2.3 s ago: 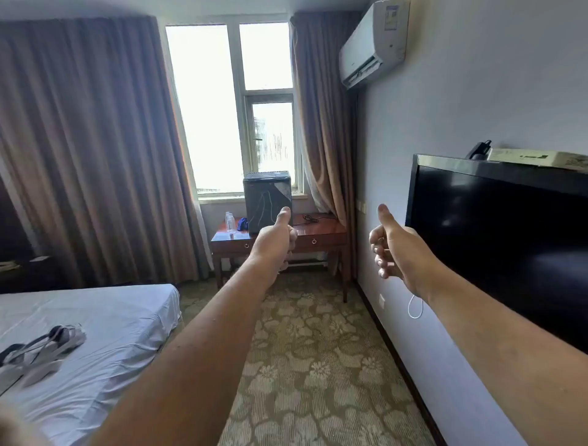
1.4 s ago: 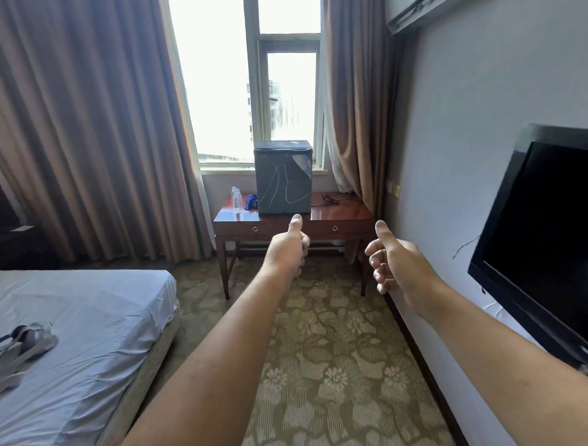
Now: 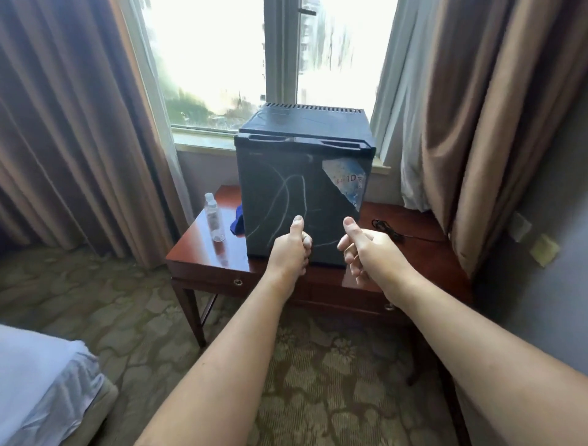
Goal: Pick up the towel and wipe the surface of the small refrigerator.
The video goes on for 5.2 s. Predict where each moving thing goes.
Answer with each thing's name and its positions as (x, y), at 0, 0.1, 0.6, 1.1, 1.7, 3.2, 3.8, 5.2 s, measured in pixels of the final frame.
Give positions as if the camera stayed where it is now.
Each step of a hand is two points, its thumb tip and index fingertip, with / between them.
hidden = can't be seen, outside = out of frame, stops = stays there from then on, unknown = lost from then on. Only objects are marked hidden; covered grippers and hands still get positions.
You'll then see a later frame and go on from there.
blue towel: (238, 221) (238, 221) (238, 221) (238, 221) (246, 212) (238, 62) (267, 117) (298, 130)
left hand: (297, 216)/(302, 244) (283, 199)/(285, 221) (222, 200)/(227, 213) (224, 161)/(223, 171) (238, 199)/(252, 192) (233, 90)/(242, 69) (258, 122)/(266, 102) (289, 131)/(300, 118)
right hand: (341, 210)/(335, 242) (319, 185)/(313, 214) (237, 197)/(232, 213) (225, 206)/(224, 213) (236, 209)/(258, 217) (237, 108)/(254, 75) (259, 119)/(269, 107) (293, 127)/(299, 116)

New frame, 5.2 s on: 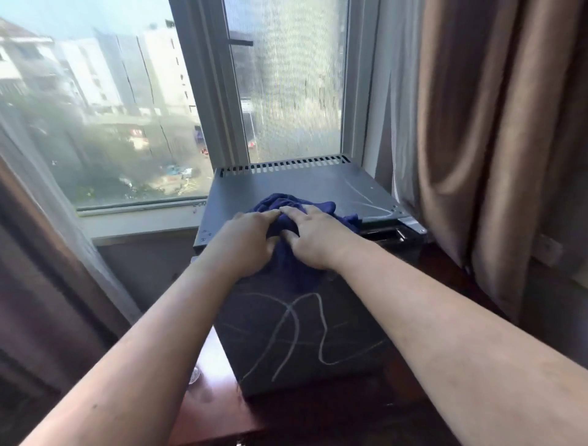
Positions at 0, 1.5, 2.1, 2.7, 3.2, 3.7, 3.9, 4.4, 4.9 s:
blue towel: (296, 232) (363, 201) (382, 223) (261, 179) (272, 187) (396, 238) (397, 249) (277, 257) (249, 258)
left hand: (279, 233)/(288, 205) (356, 197)/(360, 180) (372, 211)/(376, 190) (243, 173)/(251, 161) (259, 187)/(269, 169) (377, 234)/(382, 207) (373, 242)/(375, 216) (245, 258)/(247, 234) (216, 299)/(227, 260)
right hand: (284, 227)/(284, 202) (360, 192)/(354, 175) (373, 209)/(367, 188) (246, 171)/(247, 158) (266, 184)/(260, 168) (389, 233)/(371, 209) (393, 237)/(376, 213) (253, 254)/(250, 228) (246, 285)/(246, 254)

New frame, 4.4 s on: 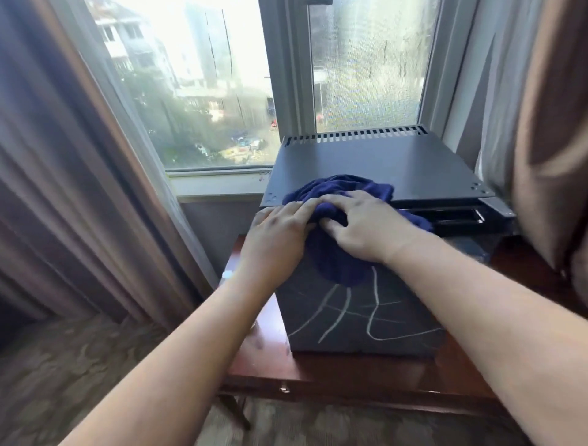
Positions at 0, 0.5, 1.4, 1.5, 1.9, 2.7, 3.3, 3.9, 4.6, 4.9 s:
blue towel: (340, 225) (312, 223) (351, 259) (362, 274) (355, 300) (289, 322) (316, 355) (344, 256) (381, 357) (387, 367)
left hand: (308, 222)/(312, 200) (279, 258)/(292, 222) (327, 298)/(340, 271) (339, 307)/(354, 280) (323, 300)/(332, 302) (275, 325)/(273, 310) (296, 345)/(302, 345) (326, 249)/(312, 246) (361, 355)/(356, 352) (369, 361)/(368, 362)
right hand: (316, 219)/(315, 194) (307, 248)/(309, 218) (381, 276)/(359, 284) (380, 276)/(363, 279) (367, 299)/(366, 295) (291, 322)/(297, 313) (332, 355)/(333, 348) (366, 263)/(365, 256) (404, 366)/(404, 351) (414, 372)/(417, 369)

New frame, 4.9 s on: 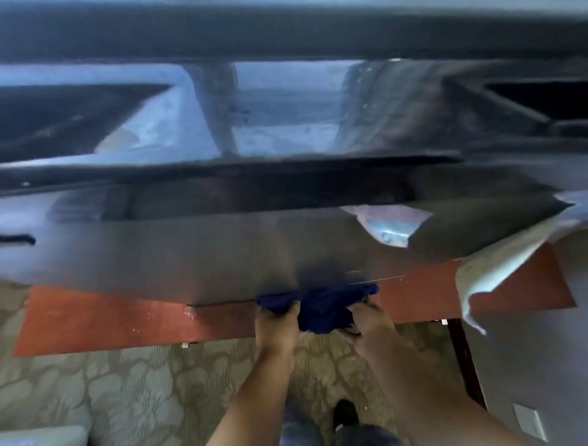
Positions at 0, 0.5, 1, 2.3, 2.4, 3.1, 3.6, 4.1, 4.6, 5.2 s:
blue towel: (318, 306) (397, 293) (451, 274) (287, 277) (342, 284) (384, 308) outside (448, 295) outside hidden
left hand: (296, 304)/(294, 304) (384, 299)/(379, 291) (416, 291)/(419, 280) (232, 286)/(230, 273) (287, 290)/(284, 273) (363, 322)/(363, 309) outside (341, 311)/(350, 287) outside unknown
right hand: (350, 310)/(352, 300) (430, 286)/(422, 271) (475, 263)/(462, 246) (351, 269)/(353, 255) (385, 267)/(385, 247) (416, 302)/(416, 294) outside (540, 373)/(525, 298) outside unknown

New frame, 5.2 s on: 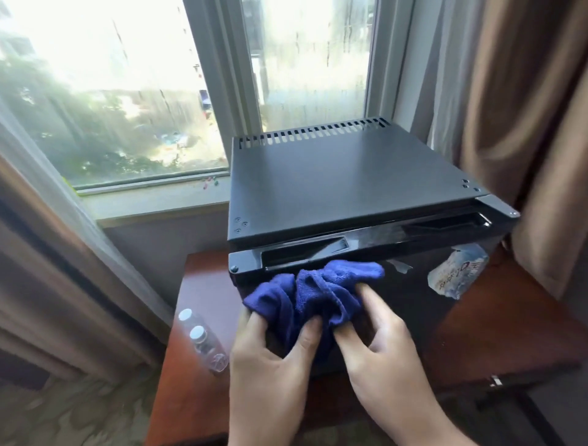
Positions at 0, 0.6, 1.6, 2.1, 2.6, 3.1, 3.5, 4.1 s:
blue towel: (309, 302) (382, 211) (489, 204) (454, 176) (409, 155) (450, 183) (483, 252) (497, 279)
left hand: (323, 314)/(295, 285) (379, 222)/(372, 204) (500, 202)/(492, 185) (465, 168)/(456, 157) (416, 136)/(411, 133) (457, 187)/(440, 186) (497, 243)/(492, 249) (527, 266)/(507, 276)
right hand: (326, 315)/(319, 285) (449, 231)/(468, 185) (493, 219)/(486, 181) (449, 184)/(453, 152) (403, 150)/(402, 138) (441, 204)/(442, 182) (477, 276)/(457, 253) (492, 303)/(467, 277)

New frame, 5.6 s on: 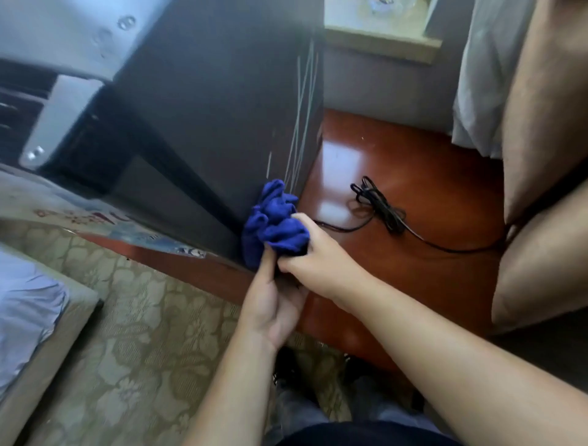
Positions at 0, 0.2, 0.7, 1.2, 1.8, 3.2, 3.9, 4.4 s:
blue towel: (274, 226) (280, 232) (291, 237) (325, 125) (322, 164) (293, 208) outside (324, 105)
left hand: (274, 241)/(297, 229) (279, 254)/(285, 245) (295, 252)/(300, 247) (330, 147)/(335, 146) (325, 182)/(329, 183) (290, 226)/(291, 218) (317, 6)/(331, 2) (327, 114)/(330, 115)
right hand: (280, 260)/(276, 233) (289, 255)/(292, 254) (301, 234)/(300, 235) (335, 125)/(333, 125) (327, 166)/(326, 168) (296, 206)/(303, 207) outside (328, 96)/(325, 93)

